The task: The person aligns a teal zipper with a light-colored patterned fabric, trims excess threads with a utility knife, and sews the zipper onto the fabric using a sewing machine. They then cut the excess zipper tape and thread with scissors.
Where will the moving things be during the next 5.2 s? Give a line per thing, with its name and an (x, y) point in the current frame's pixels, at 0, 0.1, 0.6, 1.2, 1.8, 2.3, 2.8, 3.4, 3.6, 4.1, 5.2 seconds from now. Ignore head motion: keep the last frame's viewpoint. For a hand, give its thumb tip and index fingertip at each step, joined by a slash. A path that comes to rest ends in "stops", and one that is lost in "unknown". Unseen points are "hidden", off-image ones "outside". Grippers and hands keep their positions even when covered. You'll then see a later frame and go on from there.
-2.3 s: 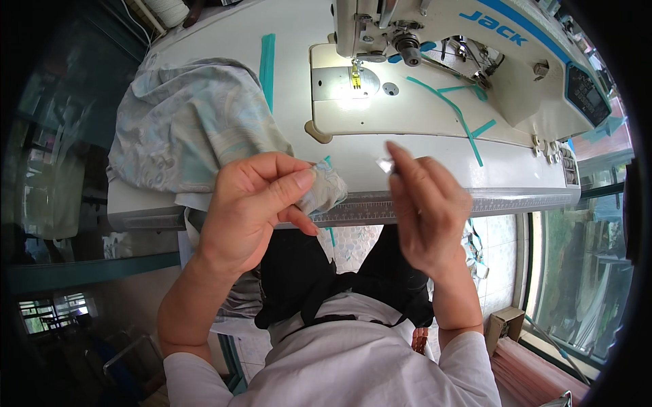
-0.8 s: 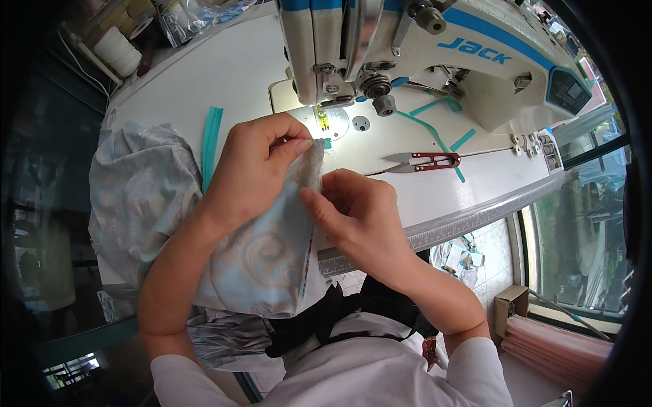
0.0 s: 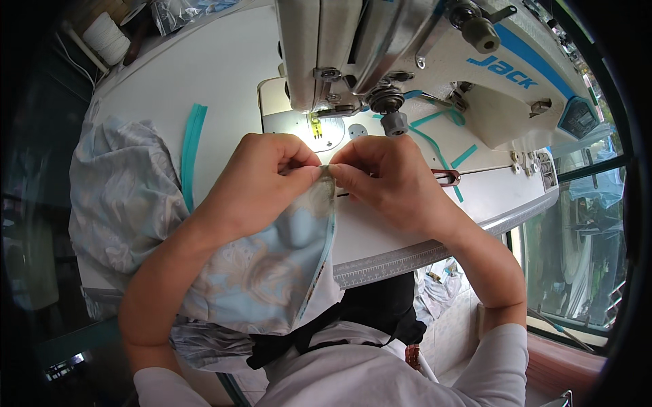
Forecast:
light patterned fabric with teal zipper: (199, 229) (197, 228) (196, 233) (172, 256) (186, 252) (184, 251) (186, 251) (188, 248) (189, 247) (189, 247) (188, 256)
left hand: (313, 174)/(311, 176) (310, 169)/(304, 168) (304, 186)/(304, 175) (274, 250)/(294, 250) (290, 237)/(298, 236) (295, 235)/(304, 238) (297, 234)/(305, 237) (298, 235)/(305, 239) (298, 232)/(304, 238) (297, 232)/(305, 237) (312, 216)/(310, 209)
right hand: (336, 172)/(336, 173) (334, 168)/(336, 170) (339, 181)/(344, 178) (317, 249)/(313, 247) (328, 253)/(324, 243) (329, 250)/(323, 240) (333, 251)/(330, 242) (339, 259)/(340, 250) (339, 267)/(343, 261) (338, 253)/(338, 245) (338, 222)/(337, 213)

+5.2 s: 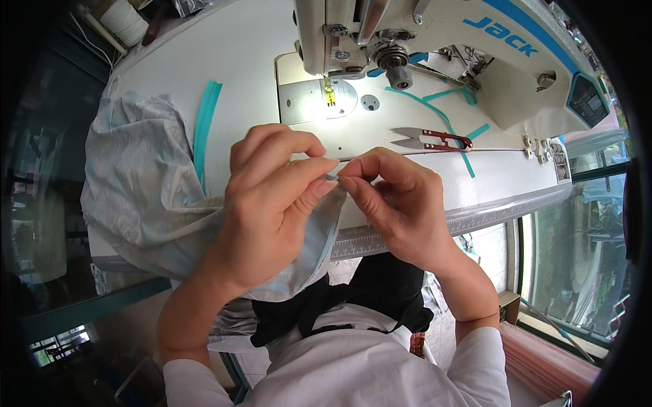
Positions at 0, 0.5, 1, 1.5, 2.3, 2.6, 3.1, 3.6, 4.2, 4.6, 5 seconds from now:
light patterned fabric with teal zipper: (194, 214) (196, 202) (199, 195) (198, 197) (201, 190) (202, 187) (203, 185) (211, 178) (202, 186) (207, 183) (207, 183)
metal tweezers: (438, 75) (438, 75) (438, 75) (438, 75) (438, 75) (438, 75) (438, 75) (441, 77) (429, 84) (354, 118) (349, 117)
left hand: (319, 177)/(318, 171) (320, 141)/(316, 137) (320, 122)/(312, 121) (315, 161)/(331, 133) (314, 160)/(331, 125) (317, 169)/(332, 129) stops
right hand: (346, 188)/(345, 178) (346, 141)/(348, 141) (363, 184)/(346, 157) (365, 187)/(349, 162) (437, 96)/(437, 86) (441, 122)/(444, 110) (418, 113)/(421, 108) (454, 91)/(453, 87) (429, 94)/(426, 87) (365, 123)/(370, 122) (360, 120)/(360, 115)

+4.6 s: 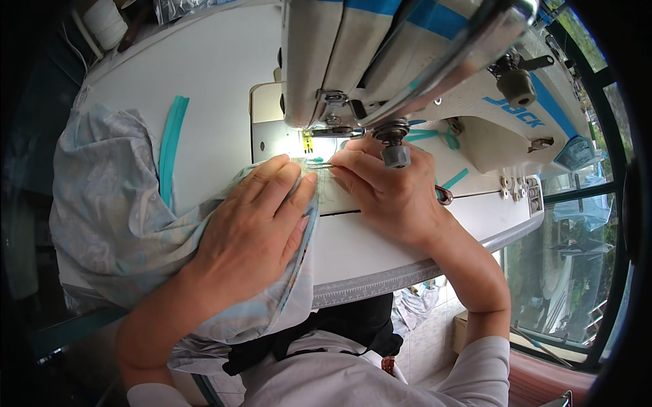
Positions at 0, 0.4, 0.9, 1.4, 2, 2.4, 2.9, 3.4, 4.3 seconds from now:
metal tweezers: (332, 165) (326, 163) (332, 165) (329, 163) (353, 149) (337, 161) (334, 150) stops
right hand: (343, 169)/(348, 168) (338, 166)/(339, 161) (348, 166)/(349, 162) (346, 169)/(344, 163) (374, 156)/(374, 157) (354, 163)/(366, 166) (360, 163)/(364, 165) (363, 164)/(365, 166) (361, 163)/(353, 158)

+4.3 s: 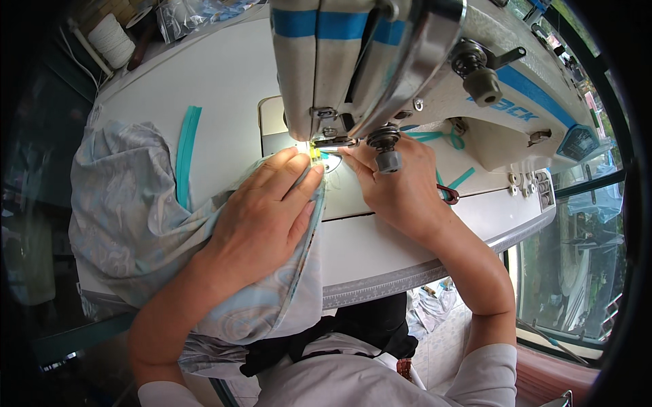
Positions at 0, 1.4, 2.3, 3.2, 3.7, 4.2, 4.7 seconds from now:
metal tweezers: (339, 153) (355, 148) (342, 153) (345, 155) (346, 147) (366, 199) (347, 215)
right hand: (369, 167)/(361, 162) (372, 161)/(372, 154) (365, 162)/(354, 155) (369, 172)/(343, 157) (369, 167)/(370, 166) (363, 182)/(367, 180) (341, 194)/(327, 179)

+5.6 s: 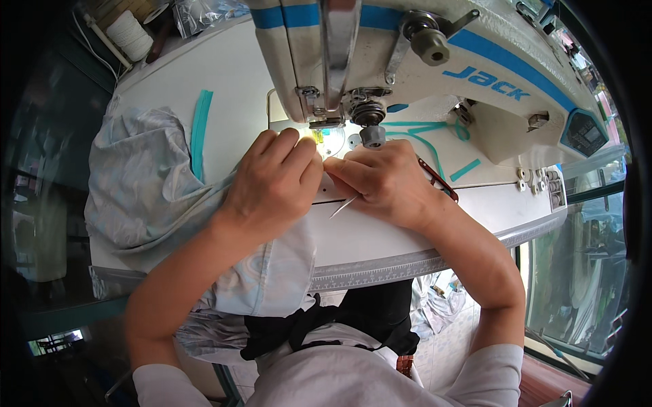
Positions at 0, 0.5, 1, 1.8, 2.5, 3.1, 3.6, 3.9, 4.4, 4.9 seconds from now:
left hand: (306, 178)/(308, 163) (306, 196)/(322, 156) (308, 196)/(325, 158) (307, 194)/(322, 161) (305, 191)/(322, 159) (302, 189)/(317, 159) (305, 190)/(320, 157) (305, 191)/(321, 158) (302, 146)/(284, 137) (307, 146)/(295, 127)
right hand: (346, 183)/(349, 177) (346, 183)/(345, 178) (355, 174)/(337, 158) (355, 177)/(334, 153) (355, 176)/(333, 153) (354, 179)/(349, 169) (352, 175)/(332, 147) (354, 179)/(348, 166) (354, 180)/(343, 158) (355, 182)/(334, 149)

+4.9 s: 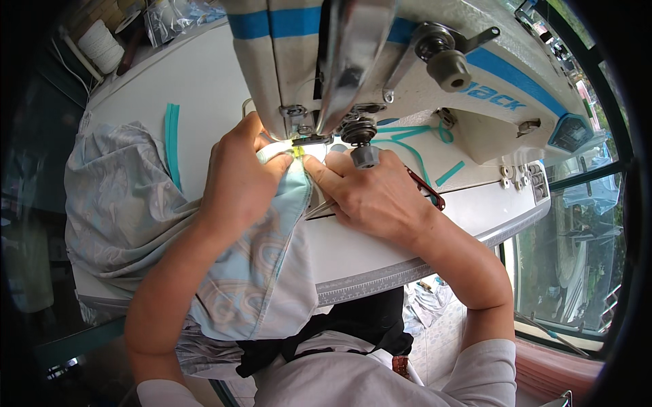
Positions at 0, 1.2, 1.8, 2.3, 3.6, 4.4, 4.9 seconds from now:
light patterned fabric with teal zipper: (188, 226) (183, 227) (184, 221) (180, 222) (180, 228) (129, 278) (132, 284)
red-handled thread snips: (423, 186) (423, 186) (423, 186) (423, 186) (423, 186) (384, 223) (286, 323)
metal tweezers: (324, 208) (328, 204) (347, 201) (351, 141) (426, 135) (454, 182) (454, 182)
left hand: (285, 158)/(272, 138) (274, 167)/(273, 145) (289, 208)/(303, 171) (286, 204)/(305, 169) (281, 141)/(270, 135) (189, 291)/(195, 273) (206, 319)/(222, 306)
right hand: (337, 192)/(313, 159) (339, 188)/(312, 158) (347, 182)/(349, 178) (369, 149)/(361, 147) (432, 145)/(430, 129) (391, 220)/(384, 196) (255, 312)/(260, 304)

